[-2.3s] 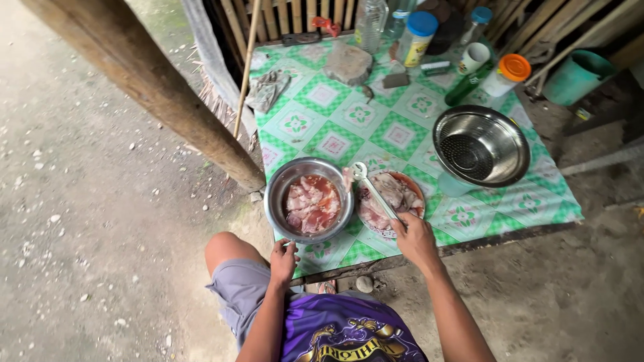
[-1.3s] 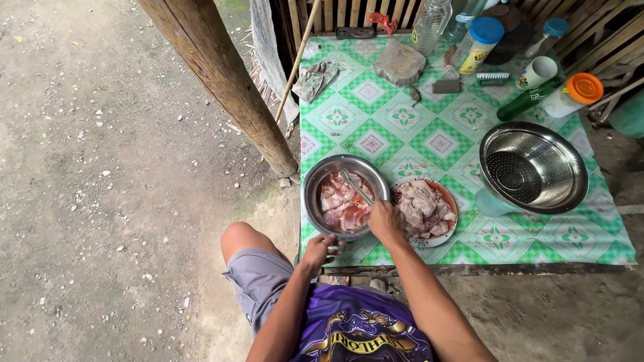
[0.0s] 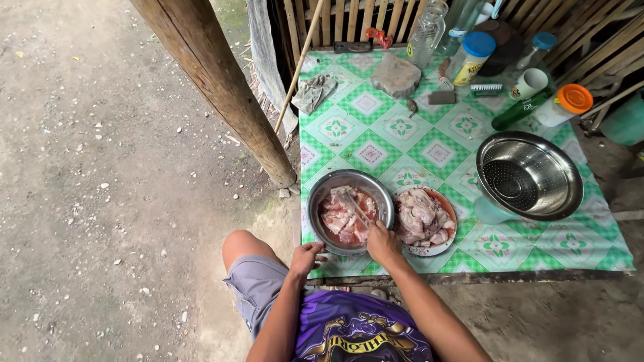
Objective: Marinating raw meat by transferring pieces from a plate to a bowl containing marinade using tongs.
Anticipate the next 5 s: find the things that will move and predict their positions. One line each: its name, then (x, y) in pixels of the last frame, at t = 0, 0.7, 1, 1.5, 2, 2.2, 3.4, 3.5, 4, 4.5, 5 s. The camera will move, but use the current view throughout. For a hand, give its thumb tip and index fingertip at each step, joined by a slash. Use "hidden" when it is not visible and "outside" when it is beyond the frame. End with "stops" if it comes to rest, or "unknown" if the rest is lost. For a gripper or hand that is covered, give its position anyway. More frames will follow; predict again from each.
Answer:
metal tongs: (360, 212) (360, 210) (355, 212) (363, 210) (375, 228) (367, 234) (442, 250) (442, 252) (439, 250) (438, 247) (440, 239)
right hand: (373, 233)/(374, 223) (369, 230)/(372, 221) (364, 229)/(369, 219) (371, 232)/(378, 223) (387, 248)/(394, 239) (378, 250)/(384, 238) (441, 262)/(440, 268) (441, 262)/(437, 269) (439, 260)/(435, 269) (436, 257)/(433, 269) (439, 252)/(440, 266)

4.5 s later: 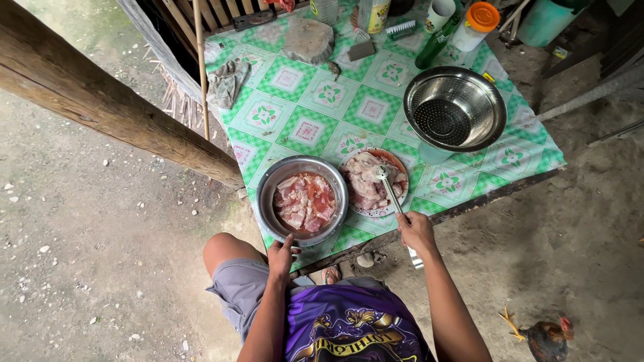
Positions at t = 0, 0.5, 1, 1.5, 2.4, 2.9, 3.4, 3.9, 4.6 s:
metal tongs: (395, 203) (393, 197) (364, 194) (346, 195) (335, 202) (329, 210) (334, 202) (337, 203) (351, 207)
pale fatty raw meat slice: (372, 168) (364, 162) (334, 165) (318, 175) (317, 192) (310, 199) (312, 196) stops
left hand: (291, 235)/(293, 238) (291, 233)/(294, 236) (287, 233)/(293, 237) (295, 235)/(300, 243) (268, 229)/(273, 229) (275, 233)/(279, 234) stops
right hand: (396, 213)/(397, 226) (396, 209)/(401, 221) (373, 208)/(377, 216) (355, 208)/(362, 212) (355, 204)/(360, 201) (345, 218)/(355, 212) (347, 209)/(360, 209) (352, 212)/(363, 214) (356, 225)/(364, 217)

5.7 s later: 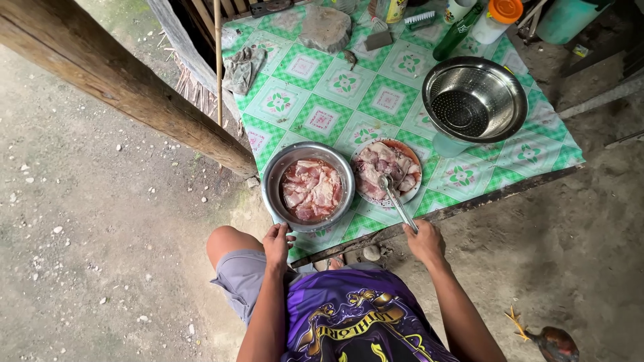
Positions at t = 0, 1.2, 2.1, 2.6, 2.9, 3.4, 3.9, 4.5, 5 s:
metal tongs: (401, 207) (392, 196) (336, 173) (311, 201) (319, 205) (317, 188) (319, 187) (312, 195) (311, 197)
pale pink raw meat chunk: (383, 175) (367, 160) (304, 162) (291, 183) stops
left hand: (284, 224)/(289, 228) (286, 223)/(292, 228) (299, 230)/(304, 235) (295, 229)/(299, 235) (294, 229)/(298, 236) (294, 229)/(297, 235) (296, 229)/(298, 237) (292, 228)/(296, 232) (285, 227)/(289, 228)
right hand: (404, 225)/(410, 228) (395, 214)/(400, 222) (344, 188)/(348, 187) (328, 205)/(337, 206) (330, 205)/(336, 198) (333, 198)/(336, 193) (331, 196)/(333, 188) (328, 204)/(333, 201) (329, 208)/(334, 205)

